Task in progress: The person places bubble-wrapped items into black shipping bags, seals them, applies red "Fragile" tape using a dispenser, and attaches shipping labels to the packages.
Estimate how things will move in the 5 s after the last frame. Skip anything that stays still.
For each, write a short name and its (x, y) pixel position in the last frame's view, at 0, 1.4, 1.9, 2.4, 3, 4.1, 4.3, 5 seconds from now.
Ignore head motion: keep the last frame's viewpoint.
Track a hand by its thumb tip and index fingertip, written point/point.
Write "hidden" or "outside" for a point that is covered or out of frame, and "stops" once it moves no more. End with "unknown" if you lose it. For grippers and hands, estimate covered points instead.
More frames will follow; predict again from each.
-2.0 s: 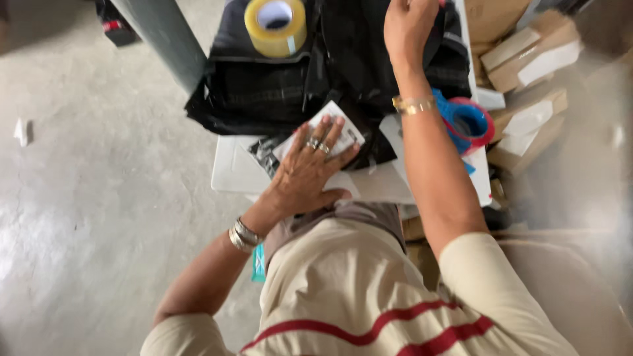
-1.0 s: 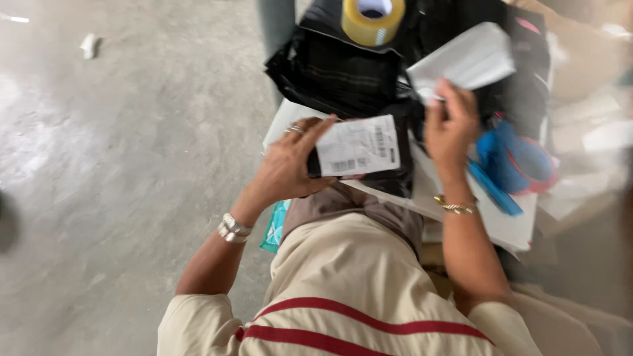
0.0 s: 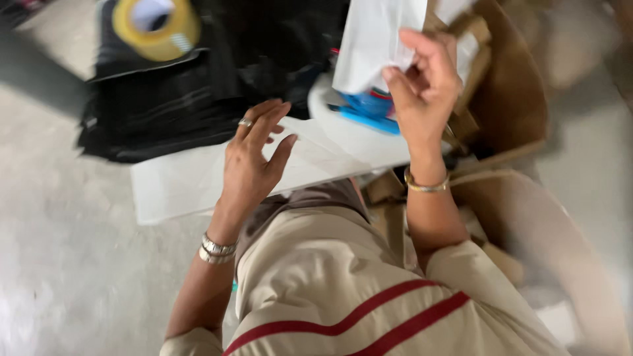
bubble-wrapped item: hidden (421, 221) (485, 211) (273, 164) (247, 167) (243, 168) (246, 167) (238, 171)
white shipping label: hidden hidden (500, 222) (275, 181) (252, 183) (254, 184) (255, 182) (252, 190)
blue utility knife: (368, 119) (368, 119) (368, 119) (368, 119) (357, 141) (276, 152) (311, 118) (258, 129)
left hand: (296, 139)/(288, 105) (350, 168)/(354, 163) (348, 166)/(351, 153) (261, 210)/(238, 141) (221, 205)/(221, 172) (233, 205)/(222, 173) stops
right hand: (392, 66)/(406, 42) (415, 223)/(434, 216) (522, 237)/(530, 238) (319, 176)/(327, 147) (365, 152)/(366, 137) (295, 151)/(272, 145) (316, 129)/(307, 119) (264, 180)/(257, 163)

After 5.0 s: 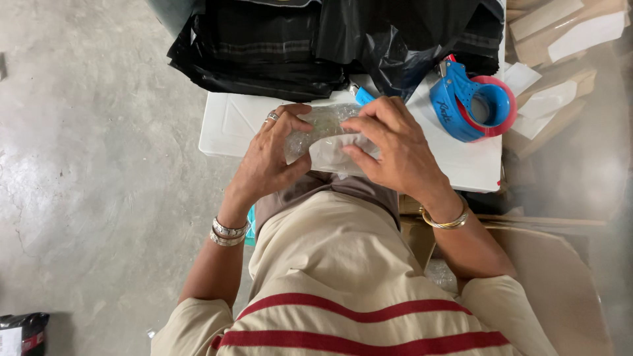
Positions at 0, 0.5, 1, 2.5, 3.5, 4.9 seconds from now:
bubble-wrapped item: (324, 131) (323, 132) (216, 71) (374, 128) (367, 166) (377, 136)
white shipping label: (332, 154) (335, 163) (461, 180) (415, 177) hidden hidden
left hand: (306, 158)/(307, 127) (332, 165)/(305, 130) (194, 107)/(215, 84) (320, 125)/(354, 125) (370, 127)/(360, 134) outside
right hand: (347, 149)/(349, 129) (349, 164)/(345, 140) (488, 167)/(487, 166) (436, 180)/(436, 162) (421, 188)/(406, 126) (406, 163)/(404, 114)

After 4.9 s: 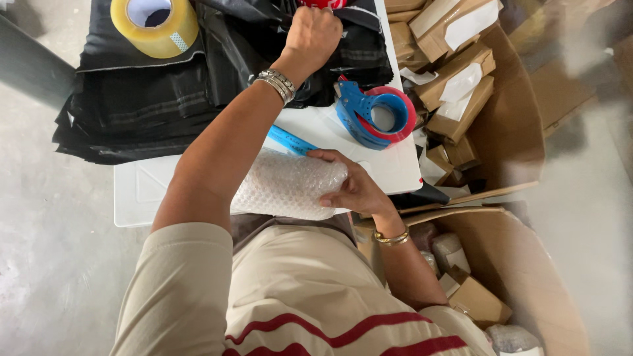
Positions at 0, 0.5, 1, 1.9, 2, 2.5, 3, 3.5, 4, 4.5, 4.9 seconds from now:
bubble-wrapped item: (289, 184) (279, 187) (295, 177) (300, 174) (299, 176) (299, 194) hidden hidden hidden hidden hidden
black shipping bag: (287, 54) hidden hidden (176, 109) (179, 110) (199, 109) (248, 104) (272, 147) (261, 162) (252, 167) (229, 166)
right hand: (321, 206)/(311, 156) (320, 207)/(310, 160) (349, 201)/(333, 154) (312, 208)/(324, 163) (312, 206)/(321, 165) (295, 212)/(305, 174) (296, 188)/(310, 165) (284, 181)/(279, 162) (264, 197)/(256, 182) (255, 187)/(247, 180) (286, 228)/(280, 223)

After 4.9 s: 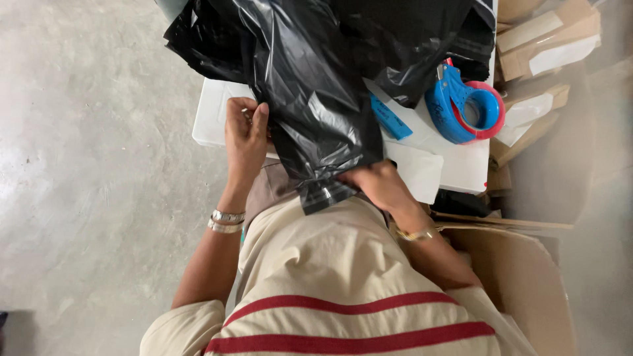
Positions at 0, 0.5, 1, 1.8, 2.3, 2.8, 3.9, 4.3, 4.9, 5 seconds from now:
black shipping bag: (312, 104) (316, 110) (308, 123) (302, 131) (307, 129) (303, 119) (285, 124) (259, 125) (285, 107) (293, 101)
left hand: (265, 104)/(257, 108) (285, 157)/(276, 135) (270, 185)/(269, 173) (258, 199)/(250, 188) (239, 189)/(242, 168) (260, 169)/(287, 149) (237, 152)/(246, 184) (243, 157)/(248, 174) (241, 94)/(247, 111) (255, 92)/(268, 106)
right hand: (349, 177)/(341, 172) (368, 159)/(381, 107) (381, 173)/(376, 137) (315, 208)/(320, 201) unknown

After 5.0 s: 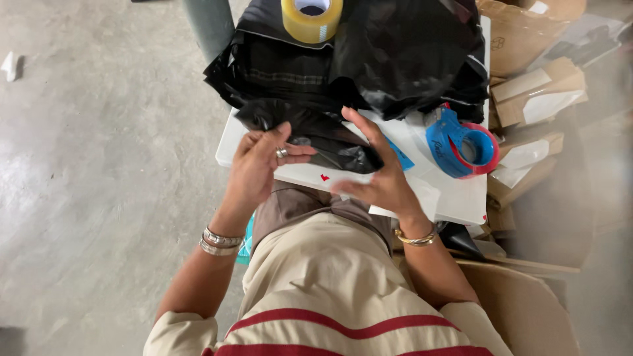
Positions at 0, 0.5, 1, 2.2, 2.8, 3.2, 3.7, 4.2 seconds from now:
black shipping bag: (312, 136) (329, 143) (328, 146) (322, 146) (315, 137) (308, 137) (316, 134) (316, 131)
blue dispenser with red Fragile tape: (462, 145) (462, 145) (462, 145) (462, 145) (462, 145) (452, 135) (351, 169) (348, 180)
left hand: (280, 127)/(289, 140) (308, 154)/(282, 112) (288, 134)/(277, 134) (300, 166)/(284, 120) (319, 183)/(290, 141) (312, 184)/(285, 145) (326, 193)/(280, 143) (303, 185)/(282, 144)
right hand: (341, 196)/(352, 119) (380, 130)/(385, 150) (367, 120)/(375, 137) (346, 181)/(348, 132) (410, 166)/(420, 145) (450, 163)/(468, 124) (385, 169)/(376, 138) (373, 190)/(368, 158)

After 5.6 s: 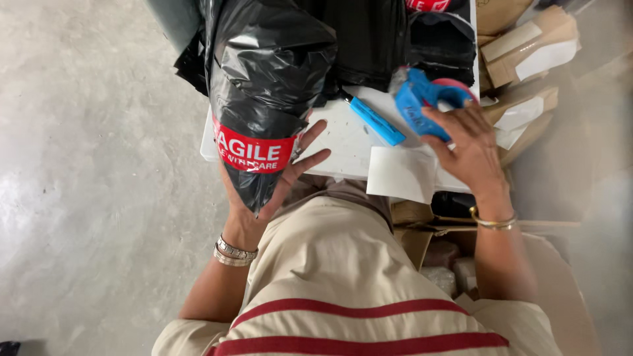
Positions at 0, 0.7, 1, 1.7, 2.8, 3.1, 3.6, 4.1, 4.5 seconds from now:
white shipping label: (401, 174) (405, 172) (400, 184) (350, 125) (382, 118) (412, 135) (405, 135) (391, 155) (393, 153)
black shipping bag: (265, 99) (309, 119) (314, 134) (304, 135) stops
blue dispenser with red Fragile tape: (433, 103) (464, 110) stops
left hand: (219, 127)/(285, 101) (279, 156)/(275, 121) (302, 181)/(307, 156) (350, 153)/(351, 119) (355, 151)/(338, 85) (378, 161)/(372, 140) (372, 153)/(373, 143) (381, 166)/(387, 150) (356, 139)/(360, 142)
right hand: (419, 139)/(425, 111) (407, 172)/(415, 140) (409, 177)/(414, 169) (383, 149)/(379, 149) (404, 147)/(411, 145) (381, 165)/(383, 162) (386, 162)/(383, 161) (391, 156)/(393, 156) (414, 172)/(413, 169)

